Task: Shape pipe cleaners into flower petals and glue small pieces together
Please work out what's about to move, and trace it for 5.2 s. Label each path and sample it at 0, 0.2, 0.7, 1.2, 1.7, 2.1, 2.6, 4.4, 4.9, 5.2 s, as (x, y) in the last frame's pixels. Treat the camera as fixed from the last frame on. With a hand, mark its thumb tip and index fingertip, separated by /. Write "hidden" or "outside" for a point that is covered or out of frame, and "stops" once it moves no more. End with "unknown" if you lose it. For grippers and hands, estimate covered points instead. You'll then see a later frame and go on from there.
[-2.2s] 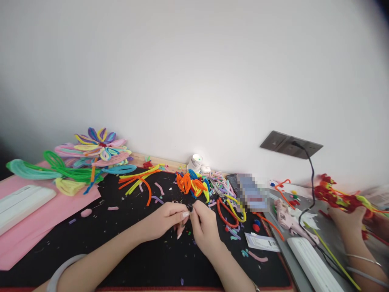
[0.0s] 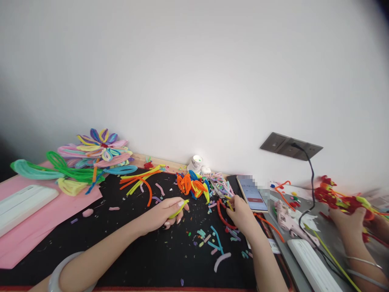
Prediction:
yellow pipe cleaner petal: (179, 210) (179, 207) (176, 190) (177, 189) (178, 191) (178, 192) (178, 192) (179, 197) (187, 209) (187, 211)
red and yellow handled scissors: (226, 204) (227, 204) (230, 193) (214, 205) (199, 210) (198, 210) (198, 211) (225, 206) (230, 211) (230, 211)
left hand: (188, 201)/(187, 212) (187, 198)/(186, 208) (182, 190)/(178, 198) (182, 189)/(178, 198) (183, 189)/(177, 200) (183, 191)/(177, 202) (183, 192)/(177, 202) (183, 192)/(182, 203) (189, 206)/(180, 219) (190, 208)/(181, 221)
right hand: (231, 207)/(230, 204) (232, 214)/(230, 205) (230, 200)/(238, 197) (209, 207)/(219, 212) (198, 217)/(205, 216) (198, 216)/(206, 217) (198, 220)/(205, 217) (228, 193)/(228, 198) unknown

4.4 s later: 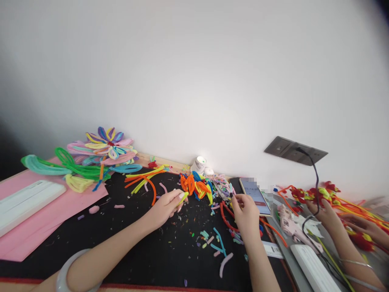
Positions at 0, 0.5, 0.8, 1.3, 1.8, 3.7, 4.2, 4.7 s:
yellow pipe cleaner petal: (184, 197) (191, 209) (192, 211) (192, 214) (193, 217) (210, 200) stops
red and yellow handled scissors: (229, 208) (238, 214) stops
left hand: (187, 192)/(186, 204) (193, 207)/(184, 219) (194, 209)/(185, 222) (186, 214)/(183, 227) (195, 217)/(185, 227) (151, 174)/(149, 176) (151, 176)/(150, 178) (154, 174)/(156, 178)

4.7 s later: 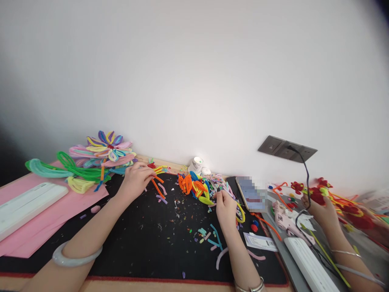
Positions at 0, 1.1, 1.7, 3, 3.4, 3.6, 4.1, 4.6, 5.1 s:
orange pipe cleaner: (157, 188) (181, 198) (181, 195) (184, 198) (183, 202) (184, 207) (187, 204) (188, 204) (184, 213)
left hand: (153, 175)/(155, 178) (178, 189)/(180, 197) (187, 204)/(190, 199) (183, 201)/(188, 195) (183, 198)/(186, 198) (185, 202)/(182, 212) (186, 205)/(182, 216) (189, 209)/(173, 218) (186, 221)/(175, 228)
right hand: (219, 191)/(215, 200) (196, 203)/(191, 211) (196, 201)/(190, 202) (190, 203)/(188, 210) (190, 202)/(191, 204) (191, 201)/(190, 204) (189, 203)/(190, 209) (189, 205)/(191, 209) (187, 207)/(189, 212)

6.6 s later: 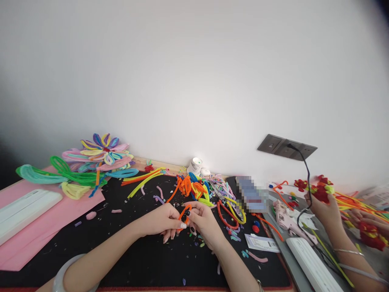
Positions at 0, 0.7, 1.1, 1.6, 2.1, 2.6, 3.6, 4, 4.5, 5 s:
orange pipe cleaner: (184, 214) (183, 225) (182, 227) (184, 225) (187, 206) (188, 207) (187, 207) (188, 208) (182, 206) (167, 186)
left hand: (190, 227)/(175, 232) (189, 235)/(173, 240) (188, 239)/(171, 244) (191, 232)/(174, 237) (184, 212)/(187, 202) (182, 206)/(182, 204) (183, 207)/(180, 204) (183, 206)/(180, 204) (188, 210)/(189, 210) (169, 187)/(166, 194)
right hand: (184, 211)/(184, 208) (183, 213)/(190, 223) (183, 214)/(187, 220) (186, 208)/(191, 216) (191, 203)/(192, 204) (192, 202)/(194, 209) (194, 200)/(195, 210) (194, 200)/(195, 212) (186, 208)/(189, 212) (194, 200)/(191, 211)

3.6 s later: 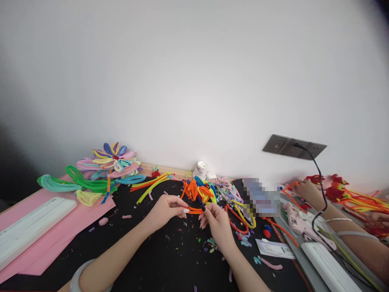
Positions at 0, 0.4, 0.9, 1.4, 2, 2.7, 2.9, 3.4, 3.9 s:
orange pipe cleaner: (194, 211) (195, 212) (190, 210) (173, 190) (179, 204) (172, 192) (170, 189) (175, 194) (184, 206)
orange pipe cleaner: (183, 193) (183, 193) (183, 193) (183, 193) (188, 212) (190, 203) (192, 200) (186, 204) (184, 200)
left hand: (190, 211)/(188, 209) (191, 211)/(187, 209) (196, 215)/(196, 214) (176, 192)/(173, 199) (184, 203)/(183, 209) unknown
right hand: (201, 204)/(203, 214) (201, 204)/(203, 217) (194, 212)/(197, 217) (201, 204)/(199, 215) (198, 208)/(197, 213) (199, 220)/(194, 217) (203, 214)/(197, 210) (201, 216)/(193, 213) (198, 216)/(194, 212)

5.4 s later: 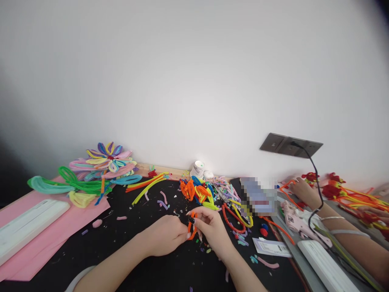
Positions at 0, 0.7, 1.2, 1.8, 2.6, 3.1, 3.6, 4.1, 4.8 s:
orange pipe cleaner: (189, 235) (190, 218) hidden hidden hidden hidden hidden hidden hidden
orange pipe cleaner: (192, 227) (196, 214) (195, 214) (196, 213) (196, 211) (196, 213) (195, 210) (195, 208) (196, 214)
left hand: (189, 232)/(184, 248) (188, 216)/(185, 225) (181, 218)/(188, 223) (188, 216)/(186, 225) (189, 213)/(181, 224) (190, 211)/(183, 225) (190, 207)/(185, 223) (189, 204)/(181, 216) (190, 211)/(182, 223)
right hand: (190, 219)/(187, 217) (202, 203)/(205, 209) (200, 204)/(202, 210) (201, 204)/(203, 213) (196, 213)/(199, 208) (196, 209)/(200, 216) (199, 206)/(201, 214) (196, 209)/(197, 216) (192, 217)/(192, 213)

